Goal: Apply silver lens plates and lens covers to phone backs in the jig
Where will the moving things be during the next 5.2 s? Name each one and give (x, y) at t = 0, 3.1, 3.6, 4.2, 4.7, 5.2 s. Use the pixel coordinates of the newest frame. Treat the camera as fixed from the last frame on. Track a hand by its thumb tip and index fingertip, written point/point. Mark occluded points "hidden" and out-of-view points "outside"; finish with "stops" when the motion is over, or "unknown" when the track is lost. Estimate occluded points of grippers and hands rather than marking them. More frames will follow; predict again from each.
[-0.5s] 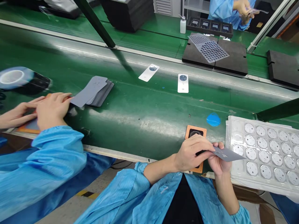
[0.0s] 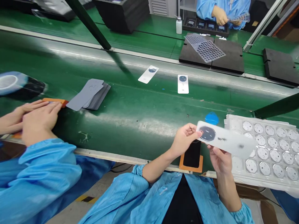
white phone back: (225, 139) (254, 103) stops
white phone back: (183, 84) (181, 118) (178, 116) (174, 115) (170, 112) (191, 123)
round silver lens plate: hidden (250, 167) (232, 145) (225, 146) (193, 137) (197, 139)
left hand: (203, 135)/(199, 135) (188, 120)/(185, 118) unknown
right hand: (214, 147)/(216, 140) (247, 169)/(243, 164) (231, 151)/(236, 145) (225, 147)/(228, 141) (195, 143)/(191, 140) (203, 136)/(200, 134)

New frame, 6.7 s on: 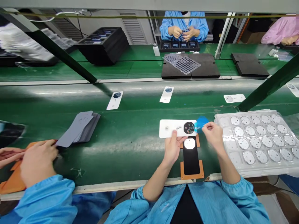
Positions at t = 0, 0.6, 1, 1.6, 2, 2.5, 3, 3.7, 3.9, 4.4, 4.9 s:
white phone back: (178, 128) (192, 156) (193, 155) (192, 157) (192, 157) (194, 155) (212, 145) (217, 144) (212, 141) (209, 122) (223, 100)
left hand: (176, 130)/(180, 126) (184, 154)/(193, 146) (183, 153)/(192, 146) (182, 158)/(189, 148) (182, 158)/(188, 149) (184, 155)/(186, 138) (199, 149)/(199, 148) (197, 148)/(198, 149) (195, 146)/(195, 146) (190, 141)/(189, 136) (178, 122)/(180, 124)
right hand: (205, 128)/(204, 129) (203, 150)/(193, 145) (201, 151)/(193, 148) (200, 153)/(191, 146) (200, 156)/(192, 148) (201, 153)/(192, 146) (208, 146)/(210, 143) (210, 146)/(210, 145) (208, 148)/(211, 138) (201, 130)/(203, 128) (191, 105)/(195, 103)

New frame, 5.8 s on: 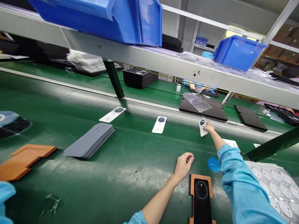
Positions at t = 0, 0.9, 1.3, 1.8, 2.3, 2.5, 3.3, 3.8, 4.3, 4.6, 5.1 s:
white phone back: (203, 127) (209, 161) (193, 162) (189, 163) (211, 175) (214, 178) (218, 183) (192, 165) (213, 207) (210, 207) (206, 210)
round silver lens plate: hidden (257, 185) (254, 183) (204, 188) (212, 190) (212, 190) (212, 190) (212, 190) hidden hidden hidden
left hand: (192, 157)/(194, 158) (194, 164)/(189, 160) (186, 163)/(180, 159) (178, 163)/(176, 159) (200, 174)/(202, 175) (202, 179)/(204, 174) (214, 191)/(213, 175) (190, 165)/(187, 159) (202, 203)/(212, 193) (200, 202)/(208, 194) (196, 205)/(202, 192)
right hand: (202, 125)/(205, 124) (259, 190)/(255, 184) (256, 184)/(251, 178) (206, 200)/(200, 193) (213, 182)/(210, 181) (212, 177)/(210, 178) (215, 177)/(212, 179) (222, 167)/(223, 170) (222, 202)/(210, 194) (219, 202)/(209, 192) (214, 206)/(205, 189)

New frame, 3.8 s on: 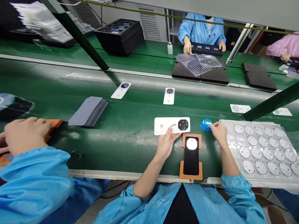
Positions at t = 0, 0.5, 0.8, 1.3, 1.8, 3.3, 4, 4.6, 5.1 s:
white phone back: (172, 126) (193, 156) (193, 156) (192, 158) (192, 159) (226, 105) stops
white phone back: (169, 96) (169, 96) (169, 96) (169, 96) (169, 96) (169, 96) (177, 95) (162, 103) (169, 108)
left hand: (173, 127)/(173, 122) (186, 153)/(195, 146) (186, 153)/(193, 147) (184, 155)/(190, 146) (185, 157)/(189, 149) (186, 120)/(187, 119) (181, 119)/(184, 118) (170, 111)/(170, 113) unknown
right hand: (211, 127)/(211, 130) (203, 152)/(194, 147) (202, 152)/(194, 146) (199, 155)/(193, 144) (201, 159)/(194, 147) (207, 105)/(204, 109) (180, 100)/(188, 95) (212, 113)/(215, 114) (223, 113)/(228, 113)

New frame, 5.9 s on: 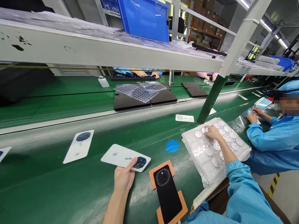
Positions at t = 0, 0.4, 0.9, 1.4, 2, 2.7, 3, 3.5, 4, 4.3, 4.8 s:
white phone back: (126, 158) (124, 157) (121, 168) (149, 170) (160, 166) (161, 166) (160, 164) (133, 170) (166, 191) (168, 190) (168, 192)
round silver lens plate: (205, 130) (200, 134) (162, 177) (163, 177) (163, 177) (163, 177) (163, 177) (163, 177) hidden hidden hidden
left hand: (135, 157)/(132, 154) (134, 155)/(131, 154) (128, 170)/(131, 169) (150, 171)/(156, 166) (162, 174)/(161, 161) (163, 177)/(163, 161) (163, 178)/(162, 162) (131, 172)/(135, 165) (159, 194)/(167, 179) (158, 195)/(166, 181) (157, 203)/(164, 183)
right hand: (205, 133)/(206, 128) (201, 136)/(198, 133) (172, 180)/(161, 183) (164, 167)/(162, 166) (165, 162)/(162, 165) (165, 162)/(163, 166) (166, 162)/(163, 166) (178, 145)/(178, 147) (178, 176)/(167, 177) (178, 177)/(168, 178) (177, 183)/(166, 179)

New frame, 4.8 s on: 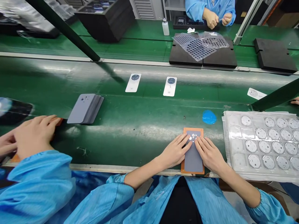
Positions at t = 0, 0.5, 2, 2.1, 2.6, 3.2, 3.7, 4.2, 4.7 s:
white phone back: (193, 152) (193, 152) (231, 88) (230, 94) stops
white phone back: (170, 86) (170, 86) (177, 87) (180, 86) (182, 88) (148, 94) (152, 130) (162, 137) (182, 143)
round silver lens plate: (246, 121) (246, 121) (246, 121) (246, 121) (246, 122) (237, 125) (193, 138) (192, 141) (192, 141)
left hand: (183, 152)/(191, 143) (183, 155)/(192, 145) (188, 95)/(184, 89) (187, 92)/(181, 85) (187, 94)/(179, 83) (156, 91)/(155, 89) (165, 129)/(163, 125) (180, 131)/(178, 131) (188, 138)/(195, 132)
right hand: (202, 151)/(194, 142) (203, 153)/(195, 144) (221, 92)/(218, 96) (212, 101)/(212, 106) (248, 124)/(250, 120) (239, 129)/(239, 124) (194, 134)/(198, 138) (193, 142)/(193, 144) (198, 135)/(195, 136)

